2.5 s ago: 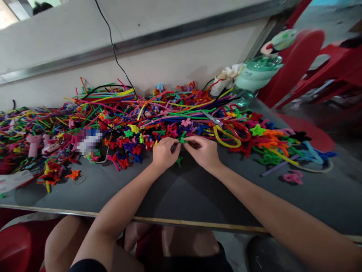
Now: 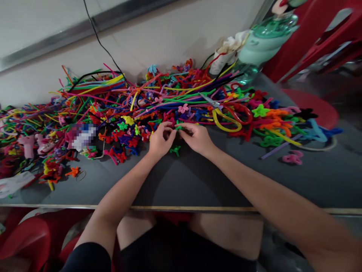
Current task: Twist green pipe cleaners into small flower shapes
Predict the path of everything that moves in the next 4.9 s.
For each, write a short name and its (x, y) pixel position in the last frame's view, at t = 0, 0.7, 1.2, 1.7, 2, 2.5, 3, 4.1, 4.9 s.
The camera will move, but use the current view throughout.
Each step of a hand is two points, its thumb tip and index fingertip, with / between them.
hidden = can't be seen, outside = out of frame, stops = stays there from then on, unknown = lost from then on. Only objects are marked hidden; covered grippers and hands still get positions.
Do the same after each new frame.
green pipe cleaner flower: (178, 127) (163, 124) (168, 122) (161, 129) (158, 131) (161, 130) (160, 131) (161, 134) (162, 137)
left hand: (175, 132)/(172, 125) (160, 127)/(162, 125) (167, 127)/(165, 129) (159, 134)/(159, 133) (155, 131)/(157, 133) (157, 132)/(159, 135) (158, 132)/(158, 137) (160, 133)/(159, 128) (160, 133)/(163, 132)
right hand: (179, 131)/(173, 127) (163, 131)/(160, 127) (169, 125)/(168, 123) (162, 131)/(162, 131) (159, 133)/(161, 135) (160, 132)/(161, 130) (160, 134)/(161, 132) (162, 133)/(161, 133) (160, 135)/(161, 135)

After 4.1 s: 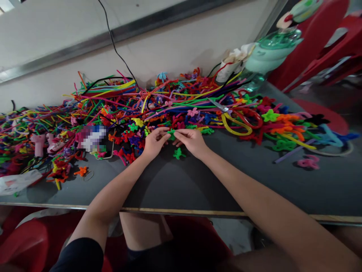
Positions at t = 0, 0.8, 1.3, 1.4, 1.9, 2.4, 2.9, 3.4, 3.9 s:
green pipe cleaner flower: (171, 134) (172, 138) (174, 140) (174, 140) (172, 138) (171, 131) (168, 130) (167, 131) (171, 143)
left hand: (170, 134)/(169, 130) (171, 134)/(173, 133) (170, 137)/(173, 135) (170, 137)/(173, 135) (169, 135)/(171, 135) (169, 135)/(168, 127) (167, 130)/(169, 128) (158, 124)/(178, 126) (178, 146)/(177, 130)
right hand: (173, 133)/(171, 134) (171, 136)/(170, 137) (170, 135)/(173, 140) (170, 135)/(172, 140) (170, 133)/(173, 138) (174, 130)/(172, 129) (181, 124)/(176, 130) (181, 123)/(178, 130) (178, 129)/(175, 123)

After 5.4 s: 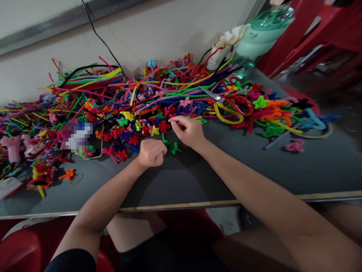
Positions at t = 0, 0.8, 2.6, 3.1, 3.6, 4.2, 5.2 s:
green pipe cleaner flower: (175, 148) (175, 148) (175, 148) (175, 148) (175, 153) (163, 146) (163, 146)
long green pipe cleaner: (184, 91) (184, 91) (183, 88) (178, 72) (185, 115) (191, 117) (197, 127)
left hand: (160, 147)/(162, 156) (160, 143)/(165, 152) (158, 141)/(166, 147) (155, 134)/(161, 129) (181, 156)/(184, 141) (161, 128)/(164, 127) (166, 130)/(166, 128)
right hand: (172, 123)/(167, 122) (171, 121)/(169, 120) (167, 88)/(170, 85) (157, 84)/(153, 86) (181, 115)/(174, 114) (178, 119)/(173, 119) (170, 127)/(167, 127)

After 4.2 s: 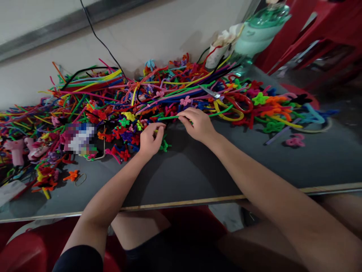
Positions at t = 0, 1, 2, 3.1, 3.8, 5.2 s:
long green pipe cleaner: (192, 116) (198, 125) (199, 127) (201, 125) (202, 125) (203, 131)
left hand: (163, 127)/(166, 127) (168, 130)/(168, 127) (161, 128)/(167, 122) (165, 134)/(169, 131) (167, 133)/(168, 134) (165, 124)/(163, 130)
right hand: (179, 118)/(174, 118) (171, 126)/(169, 127) (168, 130)/(168, 133) (169, 138)/(168, 140) (170, 136)/(168, 138) (168, 129)/(171, 137)

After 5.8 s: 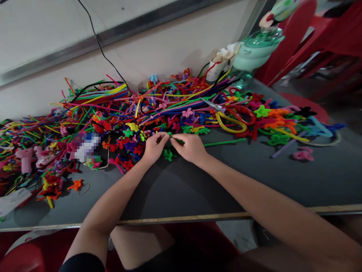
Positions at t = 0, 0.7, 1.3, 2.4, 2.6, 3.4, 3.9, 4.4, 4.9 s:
long green pipe cleaner: (205, 144) (192, 140) (192, 142) (200, 146) (199, 149) (194, 160) (194, 161) (130, 159) (196, 163)
scissors with yellow and red handles: (228, 116) (228, 116) (228, 116) (228, 104) (218, 112) (183, 142) (183, 144) (195, 125) (206, 127)
left hand: (170, 135)/(169, 138) (164, 134)/(165, 137) (173, 140)/(170, 148) (164, 132)/(161, 133) (162, 131)/(159, 132) (164, 131)/(162, 133) (168, 133)/(166, 135) (165, 131)/(162, 136) (165, 135)/(162, 136)
right hand: (171, 140)/(168, 141) (177, 138)/(172, 134) (180, 133)/(179, 137) (218, 112)/(228, 110) unknown

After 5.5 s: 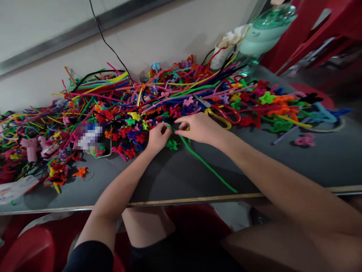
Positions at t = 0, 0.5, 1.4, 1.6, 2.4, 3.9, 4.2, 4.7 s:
long green pipe cleaner: (199, 157) (203, 141) (212, 118) (194, 117) (184, 126) stops
left hand: (172, 128)/(170, 132) (168, 122)/(166, 125) (172, 123)/(169, 130) (176, 126)/(174, 131) (176, 126)/(176, 132) (174, 124)/(173, 128) (174, 125)/(174, 131) (173, 124)/(173, 128)
right hand: (179, 131)/(176, 126) (173, 127)/(168, 127) (183, 121)/(180, 120) (186, 117)/(186, 117) (177, 127)/(175, 129) stops

